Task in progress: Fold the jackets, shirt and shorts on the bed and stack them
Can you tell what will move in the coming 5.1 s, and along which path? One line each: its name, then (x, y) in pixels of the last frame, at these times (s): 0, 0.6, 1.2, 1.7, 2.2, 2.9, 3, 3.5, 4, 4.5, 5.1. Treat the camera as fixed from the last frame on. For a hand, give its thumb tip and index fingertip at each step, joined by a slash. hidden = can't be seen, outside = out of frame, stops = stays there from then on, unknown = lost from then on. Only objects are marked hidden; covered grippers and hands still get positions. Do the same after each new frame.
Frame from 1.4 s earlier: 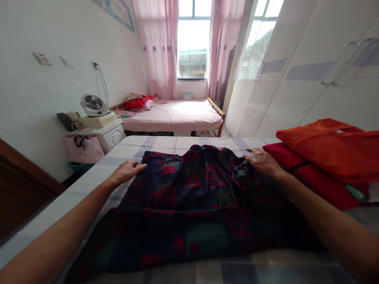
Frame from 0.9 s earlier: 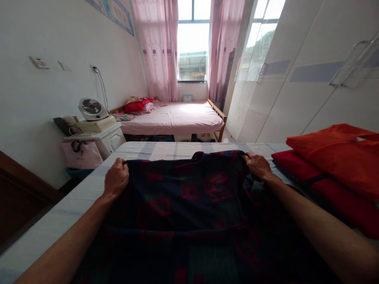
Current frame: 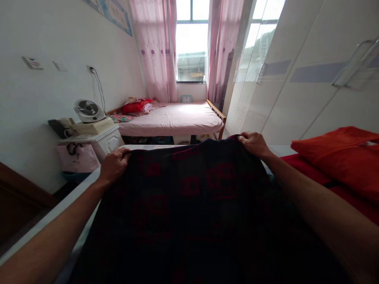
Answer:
dark patterned shirt: (187, 213) (189, 214) (200, 226) (193, 219) (206, 218) (194, 218) (194, 220) (193, 213) (193, 219) (188, 206) (192, 229)
left hand: (130, 155)/(131, 152) (134, 218)/(141, 201) (199, 227)/(200, 203) (181, 222)/(195, 197) (188, 192)/(182, 195) (152, 215)/(146, 194) (150, 225)/(141, 207) (143, 243)/(149, 223) (139, 175)/(142, 166) (142, 168)/(146, 166) (101, 220)/(112, 215)
right hand: (239, 138)/(238, 141) (253, 174)/(244, 168) (284, 168)/(271, 159) (296, 250)/(281, 223) (302, 240)/(291, 233) (310, 260)/(301, 258) (309, 256)/(296, 254) (261, 246)/(254, 240) (243, 159)/(245, 151) (228, 159)/(227, 157) (267, 203)/(261, 197)

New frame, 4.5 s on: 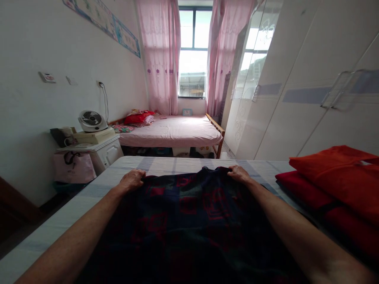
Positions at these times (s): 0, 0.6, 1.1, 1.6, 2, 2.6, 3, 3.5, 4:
dark patterned shirt: (187, 225) (189, 253) (189, 259) (189, 256) (194, 250) (193, 253) (197, 255) (196, 255) (207, 266)
left hand: (141, 182)/(145, 179) (92, 240)/(105, 235) (100, 217)/(114, 210) (141, 203)/(142, 206) (118, 192)/(127, 192) (141, 201)/(144, 201) (126, 210)/(124, 204) (145, 221)/(152, 205) (156, 207)/(161, 197)
right hand: (228, 173)/(227, 171) (270, 223)/(263, 217) (250, 202)/(242, 198) (202, 191)/(199, 194) (212, 185)/(208, 186) (214, 184)/(211, 186) (216, 183)/(212, 184) (218, 175)/(212, 174) (241, 249)/(226, 242)

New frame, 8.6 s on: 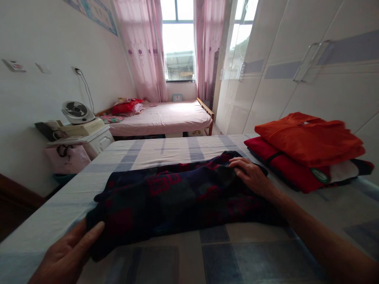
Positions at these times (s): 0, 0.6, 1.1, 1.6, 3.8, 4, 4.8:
dark patterned shirt: (184, 199) (178, 196) (181, 195) (177, 199) (134, 209) (140, 207) (171, 207)
right hand: (235, 170)/(228, 168) (222, 158)/(221, 161) (211, 166)/(207, 157) (221, 169)/(218, 163) (156, 155)/(160, 150) (163, 166)/(168, 165) (204, 204)/(202, 203)

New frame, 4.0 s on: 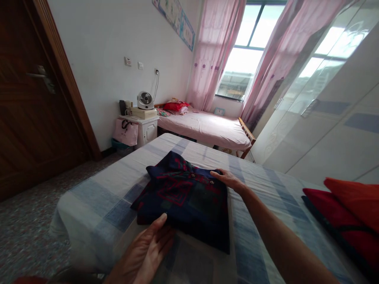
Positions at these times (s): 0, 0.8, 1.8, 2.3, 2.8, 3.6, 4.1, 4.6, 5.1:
dark patterned shirt: (187, 201) (211, 217) (232, 205) (323, 215) outside stops
left hand: (167, 219)/(168, 217) (187, 184)/(186, 179) (189, 184)/(182, 177) (183, 179)/(180, 177) unknown
right hand: (211, 174)/(212, 174) (257, 236)/(249, 232) (280, 199)/(272, 199) unknown

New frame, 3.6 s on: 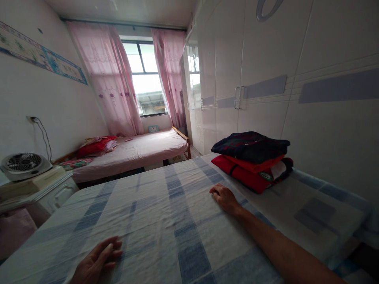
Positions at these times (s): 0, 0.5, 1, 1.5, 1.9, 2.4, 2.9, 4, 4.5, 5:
dark patterned shirt: (249, 146) (249, 146) (249, 146) (249, 146) (249, 146) (251, 146) (248, 144) hidden hidden (57, 243)
orange jacket: (255, 163) (255, 163) (255, 163) (255, 163) (255, 163) (255, 163) (255, 163) (255, 163) (255, 163) (246, 152)
left hand: (117, 242)/(118, 238) (118, 245)/(119, 239) (120, 245)/(119, 239) (119, 245)/(119, 239) (138, 223)/(137, 217) (240, 148)/(237, 146) (230, 140)/(229, 140) unknown
right hand: (215, 193)/(210, 194) (215, 193)/(209, 194) (215, 193)/(210, 194) (215, 193)/(210, 194) (215, 194)/(210, 193) (215, 193)/(210, 194) (215, 193)/(210, 194) (214, 192)/(211, 193) (214, 194)/(210, 195) (244, 142)/(248, 136)

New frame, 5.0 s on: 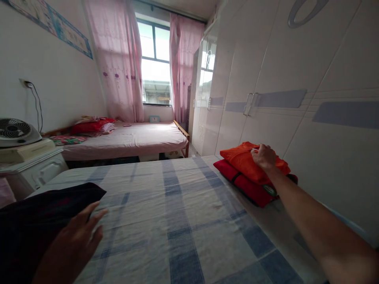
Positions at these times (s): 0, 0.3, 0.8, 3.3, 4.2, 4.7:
orange jacket: (252, 162) (253, 161) (244, 149) hidden (41, 230) (41, 230)
red jacket with white and black panels: (252, 188) (252, 188) (252, 188) (252, 188) (254, 178) (237, 159)
right hand: (252, 150)/(257, 146) (250, 158)/(255, 156) (223, 147)/(221, 146) (206, 195)/(202, 194) (250, 172)/(255, 174) (226, 132)/(233, 132)

